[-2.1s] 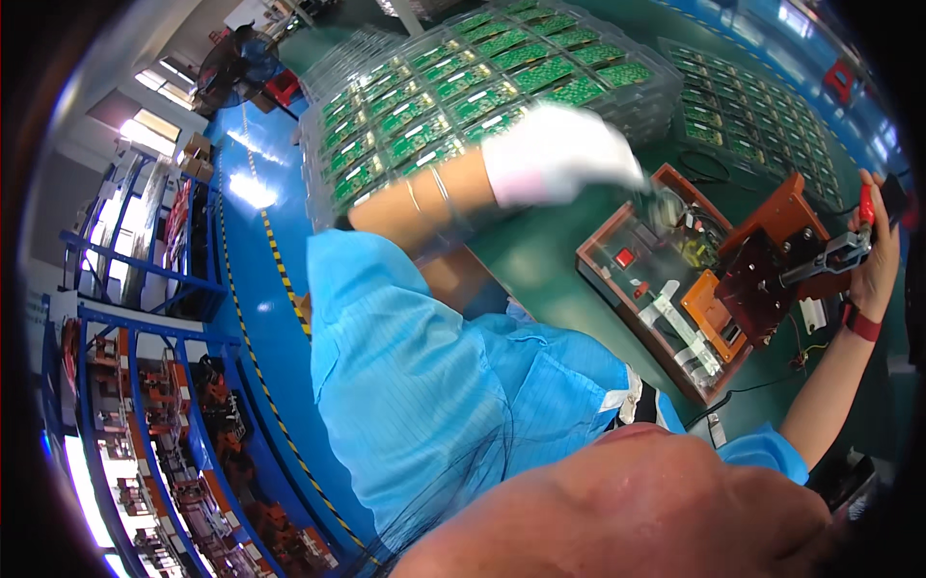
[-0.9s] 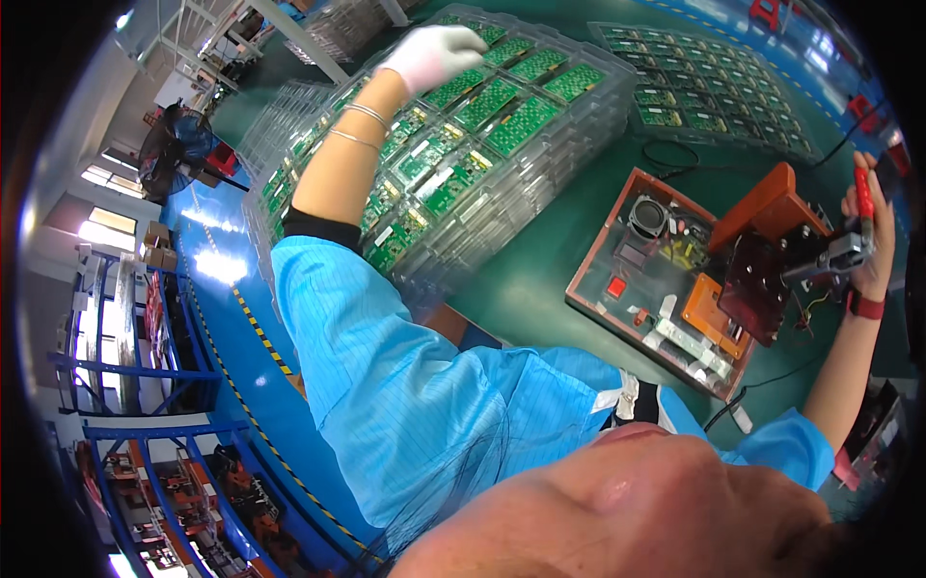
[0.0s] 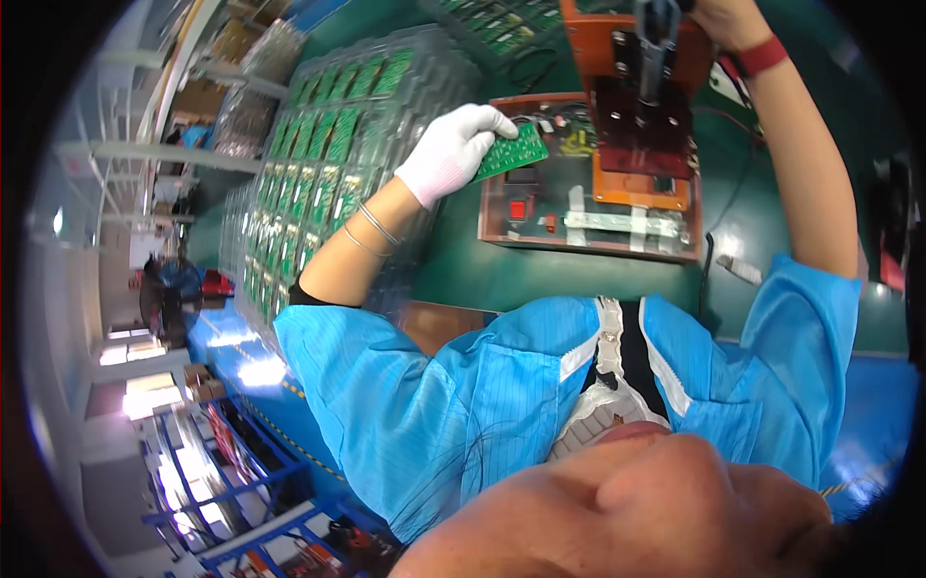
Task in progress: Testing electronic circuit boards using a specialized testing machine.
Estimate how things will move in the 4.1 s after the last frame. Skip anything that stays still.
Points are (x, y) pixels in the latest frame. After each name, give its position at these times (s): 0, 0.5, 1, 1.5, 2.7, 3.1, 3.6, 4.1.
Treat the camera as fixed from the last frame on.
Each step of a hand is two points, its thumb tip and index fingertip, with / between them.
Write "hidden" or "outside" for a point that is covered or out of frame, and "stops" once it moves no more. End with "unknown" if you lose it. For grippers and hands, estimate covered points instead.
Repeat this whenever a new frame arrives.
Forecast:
green circuit board: (511, 152) (590, 174) (639, 186) (643, 189) (632, 180) stops
red-handled press lever: hidden hidden hidden hidden hidden (666, 95) (664, 118) (664, 118)
black remote control: hidden hidden hidden hidden hidden (705, 188) (734, 209) (707, 233)
left hand: (485, 144)/(504, 125) (578, 203)/(591, 167) (628, 203)/(645, 170) (627, 208)/(639, 178) (530, 216)/(544, 186) (489, 204)/(486, 166) (503, 202)/(507, 161) (507, 199)/(509, 166)
right hand: outside outside outside outside outside (672, 162)/(656, 128) (707, 221)/(709, 182) (688, 250)/(692, 211)

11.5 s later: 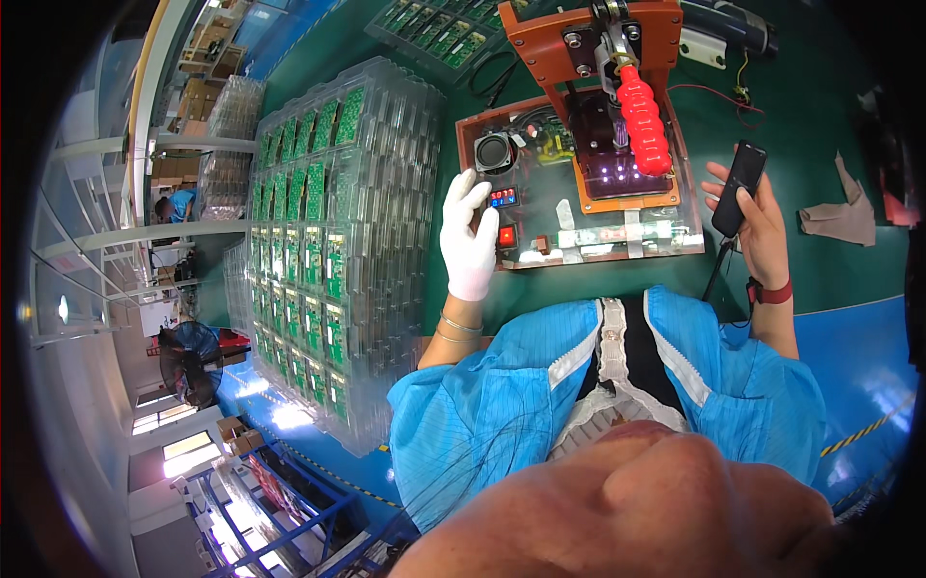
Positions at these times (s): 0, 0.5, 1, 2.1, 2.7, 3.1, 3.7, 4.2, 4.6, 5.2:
black remote control: hidden hidden (739, 189) (741, 219) (654, 266) (652, 268) (659, 270) (672, 271) (664, 266) (659, 268)

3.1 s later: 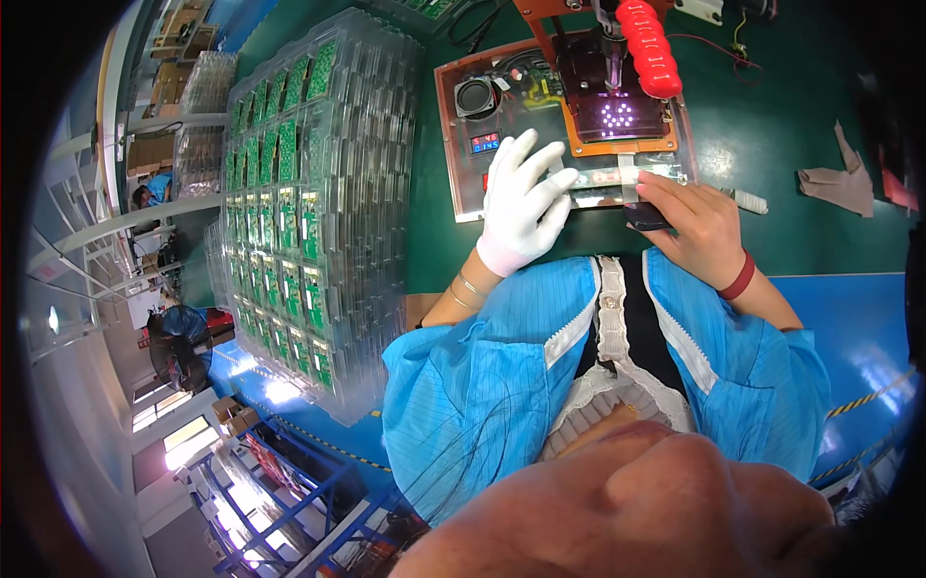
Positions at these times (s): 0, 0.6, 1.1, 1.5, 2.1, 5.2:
black remote control: (648, 217) (655, 219) (669, 220) (660, 215) stops
right hand: (644, 216)/(644, 187) (648, 215)/(647, 187) (664, 213)/(664, 185) (659, 218)/(662, 190) (652, 217)/(658, 182) (658, 218)/(658, 179)

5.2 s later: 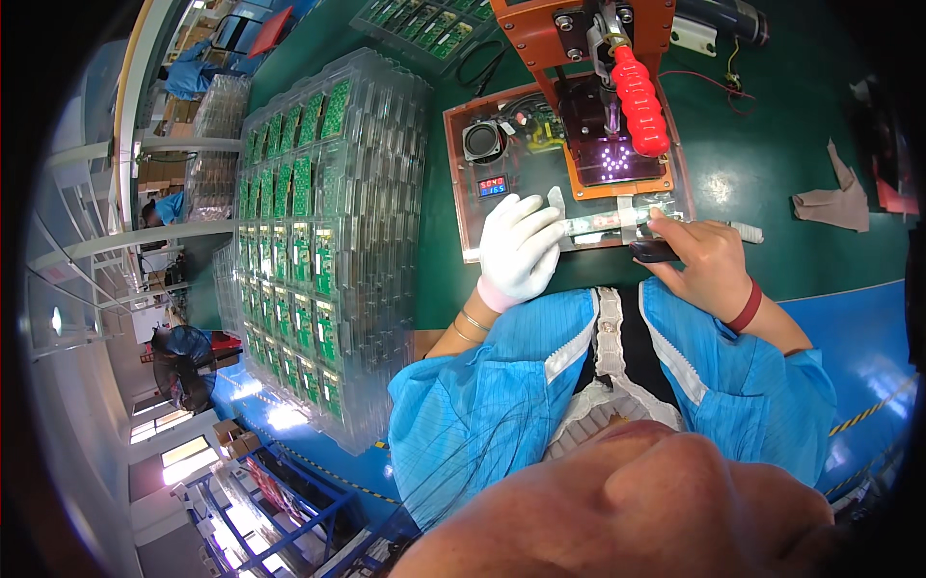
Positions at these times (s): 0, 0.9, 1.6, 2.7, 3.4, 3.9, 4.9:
black remote control: (655, 251) (673, 228) (675, 229) hidden (685, 211) (679, 213) (695, 211)
right hand: (656, 254)/(655, 218) (683, 196)/(640, 211) (687, 181)/(645, 218) unknown

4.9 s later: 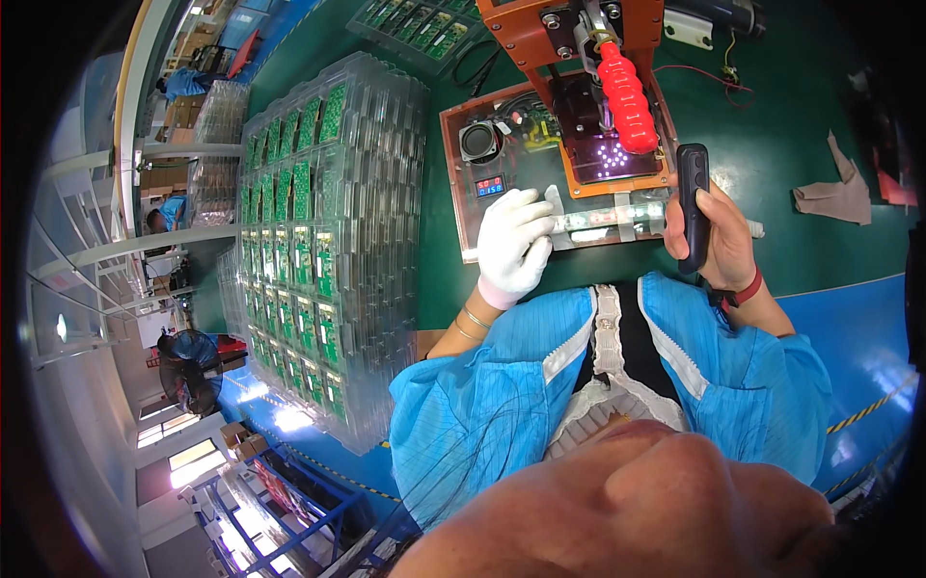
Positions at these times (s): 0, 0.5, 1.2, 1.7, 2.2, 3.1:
black remote control: (693, 207) (690, 207) (707, 219) (704, 204) (704, 202) (857, 258)
right hand: (701, 191)/(663, 172) (697, 189)/(659, 171) (716, 194)/(673, 193) (690, 227)/(689, 182) (685, 221)/(685, 185) (790, 196)/(815, 146)

